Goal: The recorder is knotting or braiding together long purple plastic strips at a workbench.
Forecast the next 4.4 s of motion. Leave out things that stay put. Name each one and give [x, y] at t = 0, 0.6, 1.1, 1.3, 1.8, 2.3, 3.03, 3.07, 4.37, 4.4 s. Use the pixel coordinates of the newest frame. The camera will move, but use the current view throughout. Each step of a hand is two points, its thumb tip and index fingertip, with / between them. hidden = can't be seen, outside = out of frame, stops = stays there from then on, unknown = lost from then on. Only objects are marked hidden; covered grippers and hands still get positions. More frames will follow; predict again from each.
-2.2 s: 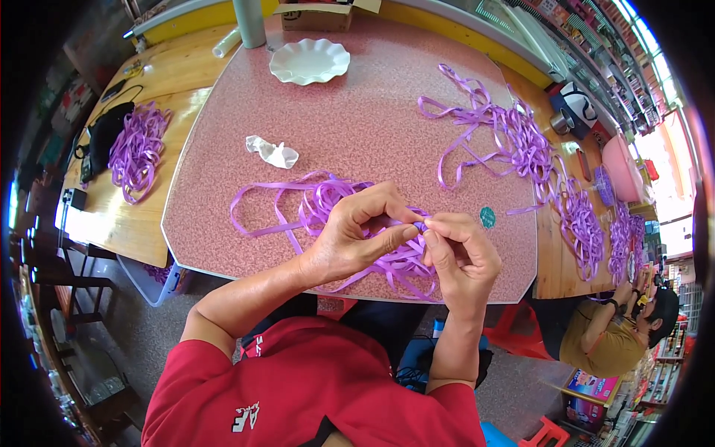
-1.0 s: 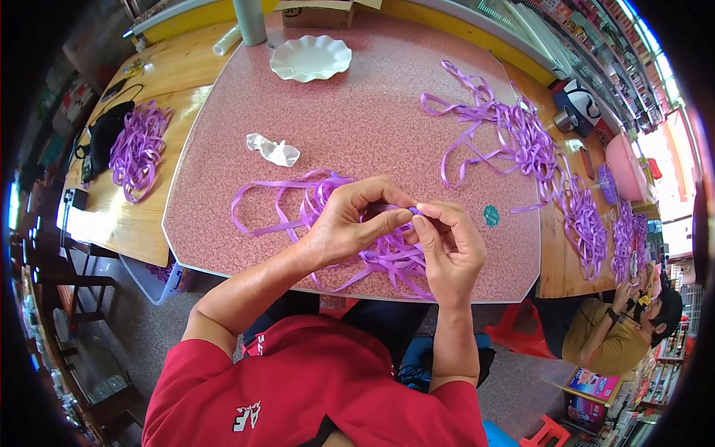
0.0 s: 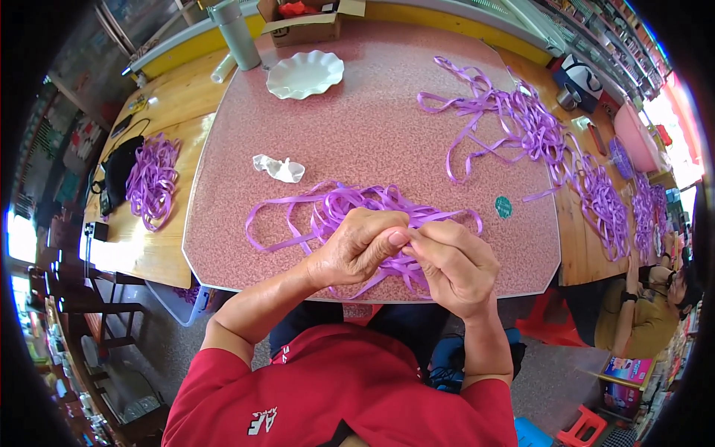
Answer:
purple ribbon strip with bead: [409, 231] [419, 225] [421, 237] [419, 240] [417, 247] [416, 263] [419, 241] [419, 242] [430, 174] [432, 172]
left hand: [407, 239]/[404, 240] [407, 215]/[417, 232] [413, 244]/[416, 234] [412, 251]/[415, 236] [410, 258]/[408, 243] [407, 277]/[414, 261] [412, 254]/[413, 244] [413, 254]/[414, 243] [402, 177]/[408, 182] [396, 175]/[401, 182]
right hand: [409, 246]/[415, 240] [418, 234]/[430, 227] [423, 246]/[426, 231] [424, 248]/[426, 234] [415, 254]/[422, 239] [414, 269]/[419, 256] [424, 250]/[427, 233] [425, 249]/[427, 233] [454, 178]/[454, 177] [463, 177]/[464, 176]

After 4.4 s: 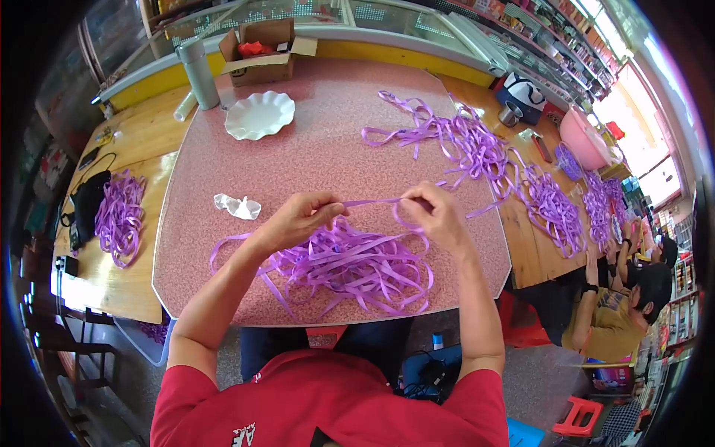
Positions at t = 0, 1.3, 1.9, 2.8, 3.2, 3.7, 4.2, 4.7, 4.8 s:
purple ribbon strip with bead: [374, 201] [361, 172] [353, 184] [360, 203] [356, 208] [357, 207] [370, 220] [365, 201] [365, 203]
left hand: [342, 207]/[347, 212] [276, 150]/[265, 126] [338, 185]/[336, 179] [353, 200]/[346, 200] [348, 209]/[350, 217] [336, 208]/[337, 211] [351, 229]/[355, 224] [352, 204]/[355, 205] [349, 197]/[357, 202]
right hand: [403, 202]/[404, 201] [367, 182]/[367, 178] [353, 192]/[352, 177] [360, 209]/[362, 204] [367, 212]/[365, 209] [366, 210]/[366, 206] [368, 215]/[366, 225] [370, 204]/[367, 204] [368, 207]/[369, 204]

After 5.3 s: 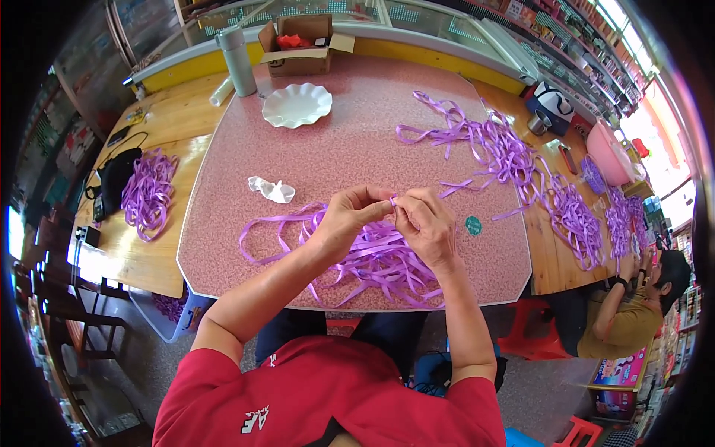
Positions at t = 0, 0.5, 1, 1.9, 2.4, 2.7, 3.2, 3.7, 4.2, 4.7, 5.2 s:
purple ribbon strip with bead: [393, 201] [396, 199] [404, 201] [396, 201] [401, 207] [401, 208] [400, 218] [408, 208] [436, 190] [423, 199] [398, 225]
left hand: [387, 201]/[391, 200] [391, 200]/[392, 201] [385, 204]/[398, 192] [390, 207]/[386, 199] [398, 213]/[393, 207] [392, 214]/[389, 206] [385, 219]/[386, 210] [370, 213]/[370, 196] [423, 219]/[425, 193] [378, 199]/[381, 195] [337, 197]/[339, 196]
right hand: [400, 208]/[400, 200] [402, 202]/[403, 197] [410, 197]/[404, 198] [401, 208]/[401, 199] [405, 213]/[403, 207] [407, 214]/[406, 209] [408, 221]/[410, 220] [420, 214]/[421, 212] [448, 201]/[445, 196] [566, 222]/[564, 211] [515, 212]/[523, 206]

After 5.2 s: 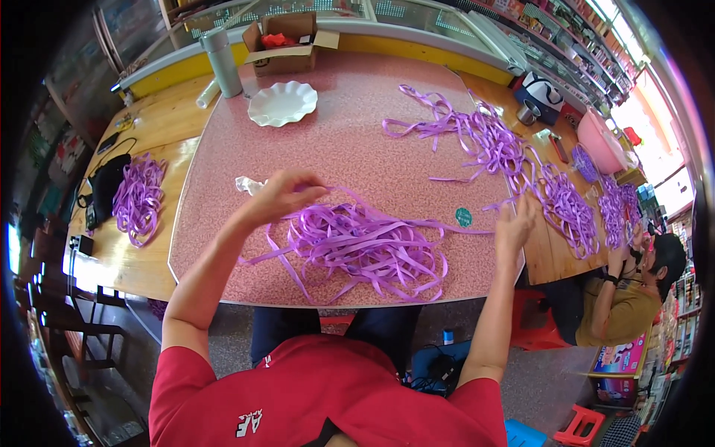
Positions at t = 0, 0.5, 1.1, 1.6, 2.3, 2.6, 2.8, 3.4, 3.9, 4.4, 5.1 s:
purple ribbon strip with bead: [385, 219] [367, 205] [348, 209] [350, 211] [363, 211] [367, 196] [369, 193] [378, 202] [372, 207] [376, 204] [378, 200]
left hand: [322, 193]/[324, 192] [341, 200]/[345, 200] [342, 212]/[344, 218] [341, 208]/[348, 222] [355, 220]/[352, 213] [337, 199]/[341, 202] [354, 199]/[354, 196] [368, 218]/[366, 209] [364, 209]/[367, 207] [372, 211]/[368, 208] [364, 211]/[372, 199]
right hand: [505, 201]/[513, 194] [389, 215]/[386, 213] [355, 219]/[354, 209] [364, 221]/[359, 212] [377, 217]/[374, 210] [389, 204]/[387, 199] [382, 208]/[380, 206] [381, 205]/[376, 205] [381, 217]/[378, 208] [382, 206]/[387, 202] [389, 201]/[382, 203]

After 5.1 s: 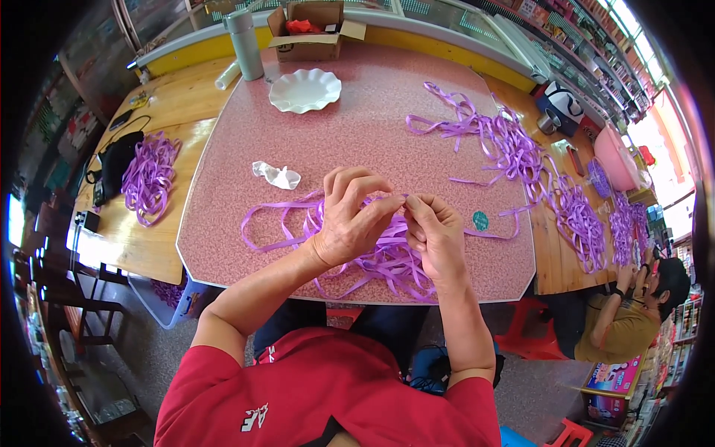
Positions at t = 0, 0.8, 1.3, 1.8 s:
left hand: [388, 207]/[400, 196] [398, 211]/[395, 198] [404, 210]/[398, 201] [400, 206]/[400, 204]

